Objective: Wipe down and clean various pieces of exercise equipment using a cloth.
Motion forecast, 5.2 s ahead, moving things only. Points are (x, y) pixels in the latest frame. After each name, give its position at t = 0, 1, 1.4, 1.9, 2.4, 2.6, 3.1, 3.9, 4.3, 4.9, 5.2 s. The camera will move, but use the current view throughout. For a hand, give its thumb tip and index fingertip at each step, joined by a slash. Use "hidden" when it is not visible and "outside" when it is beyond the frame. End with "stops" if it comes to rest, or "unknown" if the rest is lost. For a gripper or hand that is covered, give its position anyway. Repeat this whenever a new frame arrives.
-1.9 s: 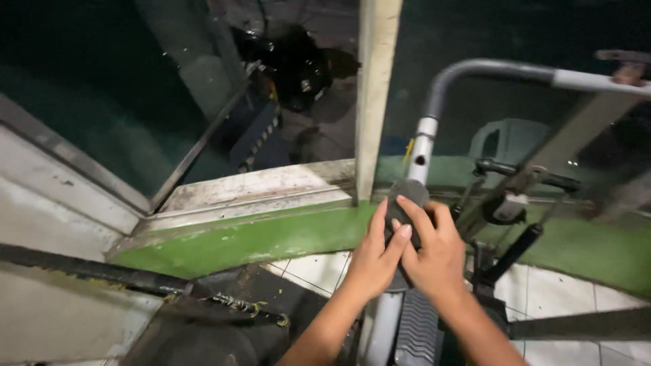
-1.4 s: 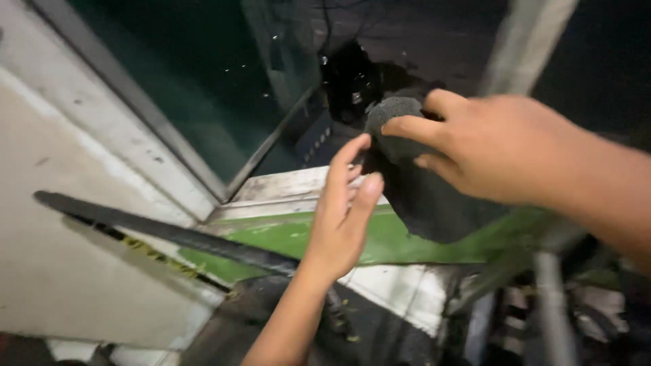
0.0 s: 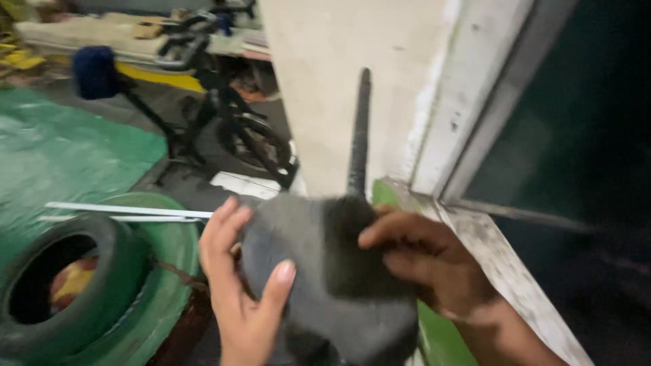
gray cloth: (328, 272) (165, 361) (139, 351) outside (182, 340) outside (217, 313) (254, 167) (248, 180) (251, 159) (259, 181)
left hand: (290, 262)/(256, 217) outside outside outside outside outside outside (276, 221)/(235, 186) (258, 229)/(237, 200) (251, 219)/(228, 183) (266, 229)/(236, 176)
right hand: (402, 254)/(381, 232) outside/(139, 365) outside/(119, 350) outside (147, 351)/(166, 328) outside (220, 330)/(201, 303) (265, 153)/(256, 140) (270, 185)/(262, 161) (256, 147)/(250, 132) (254, 197)/(242, 177)

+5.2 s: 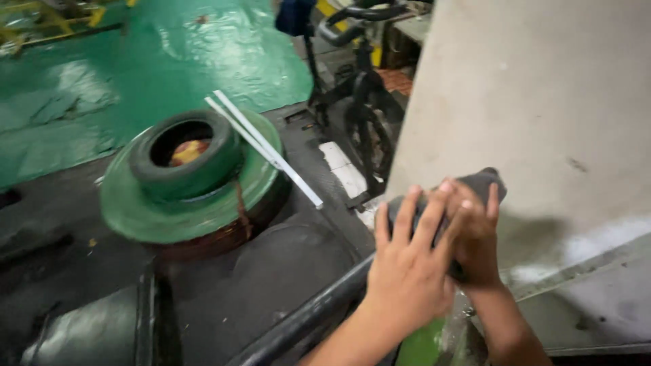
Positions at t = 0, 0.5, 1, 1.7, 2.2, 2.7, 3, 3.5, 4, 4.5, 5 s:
gray cloth: (453, 208) (323, 308) (176, 356) outside (120, 359) (156, 348) (154, 362) outside (183, 353) outside (238, 343)
left hand: (442, 271)/(458, 205) outside/(258, 302) outside outside outside outside/(51, 331) outside/(95, 328) outside outside outside outside
right hand: (434, 220)/(437, 193) (287, 352)/(284, 295) outside (190, 326)/(199, 307) (177, 303)/(182, 280) (199, 315)/(192, 290) (226, 354)/(213, 326) outside/(203, 347) (255, 335)/(240, 304) (232, 360)/(225, 339) (235, 342)/(225, 293)

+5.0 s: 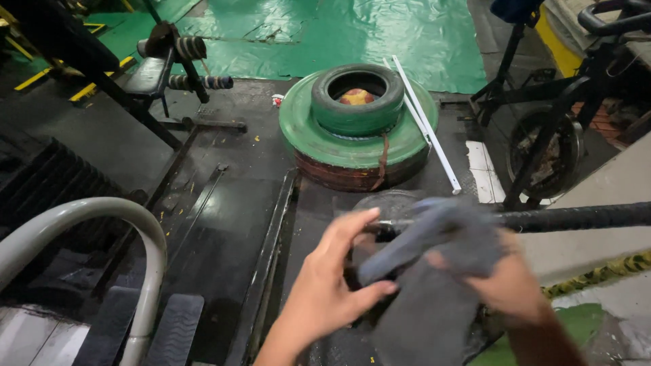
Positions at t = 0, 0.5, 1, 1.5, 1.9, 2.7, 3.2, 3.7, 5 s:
gray cloth: (432, 274) (401, 289) (407, 267) (400, 226) (424, 237) (378, 251) (428, 263) (426, 284) (492, 269)
left hand: (387, 283)/(383, 231) (388, 272)/(400, 233) (338, 271)/(347, 250) (351, 247)/(302, 158) (350, 260)/(341, 192) (371, 230)/(369, 210) (435, 198)/(442, 167) (444, 207)/(451, 179) (416, 247)/(435, 223)
right hand: (434, 272)/(432, 227) (430, 322)/(414, 231) (455, 269)/(438, 252) (470, 238)/(483, 163) (484, 260)/(501, 183) (381, 284)/(397, 213) (471, 306)/(488, 245) outside/(498, 352) (417, 300)/(440, 246)

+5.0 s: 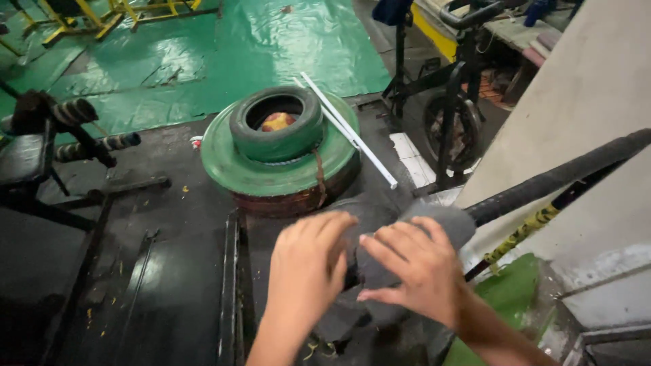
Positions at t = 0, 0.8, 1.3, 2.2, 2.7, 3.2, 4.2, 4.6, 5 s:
gray cloth: (412, 242) (519, 174) (512, 149) (553, 128) (470, 199) (342, 253) (211, 312) (220, 328) (409, 243)
left hand: (342, 248)/(350, 221) (500, 236)/(491, 178) (519, 227)/(515, 163) (584, 201)/(564, 129) (420, 250)/(402, 199) (265, 276)/(257, 239) (163, 324)/(167, 272) (155, 340)/(171, 291) (183, 360)/(194, 307)
right hand: (362, 296)/(364, 238) (497, 184)/(492, 168) (517, 155)/(514, 144) (522, 141)/(529, 125) (415, 221)/(421, 207) (272, 305)/(270, 273) (226, 297)/(244, 279) outside/(222, 349) (400, 265)/(432, 244)

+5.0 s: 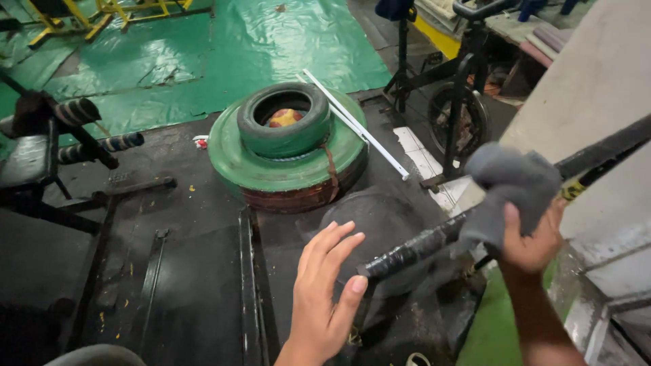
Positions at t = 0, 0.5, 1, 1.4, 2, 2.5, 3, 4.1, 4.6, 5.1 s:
gray cloth: (509, 193) (497, 212) (453, 231) (577, 158) (609, 112) (541, 191) (512, 211) (497, 220) (457, 230) (388, 272)
left hand: (364, 277)/(358, 237) (411, 278)/(401, 234) (482, 295)/(470, 253) (563, 240)/(541, 186) outside/(625, 117) (624, 208)/(630, 190) (542, 239)/(544, 207) (502, 242)/(487, 206) (419, 226)/(401, 213) (369, 269)/(356, 246)
right hand: (503, 213)/(532, 193) (497, 218)/(524, 197) (462, 259)/(485, 231) (584, 156)/(622, 140) (619, 112)/(618, 109) (512, 204)/(523, 198) (494, 218)/(493, 219) (441, 264)/(454, 259) (388, 273)/(374, 245) (378, 304)/(368, 284)

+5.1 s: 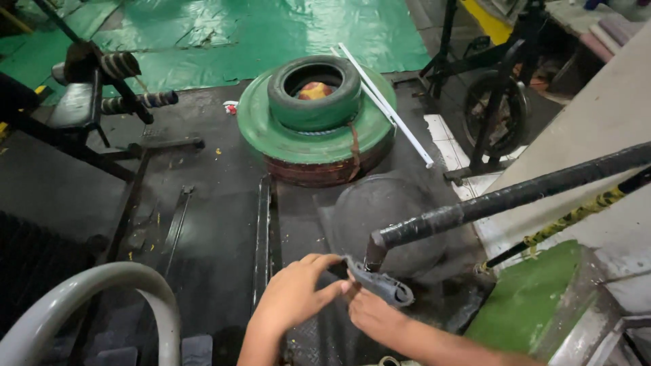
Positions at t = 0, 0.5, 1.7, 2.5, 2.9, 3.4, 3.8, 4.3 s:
gray cloth: (376, 283) (391, 236) (520, 186) (532, 187) (468, 276) (447, 271) (449, 274) (475, 245)
left hand: (346, 284)/(338, 255) (337, 217)/(354, 203) (370, 240)/(374, 252) (375, 244)/(381, 252) (430, 283)/(408, 220) (432, 257)/(425, 205) (408, 219)/(400, 168) (418, 229)/(437, 182)
right hand: (360, 313)/(353, 291) (377, 281)/(376, 254) (511, 198)/(534, 182) (539, 194)/(562, 178) (540, 246)/(478, 219) (493, 261)/(465, 234) (484, 283)/(483, 245) (516, 269)/(530, 239)

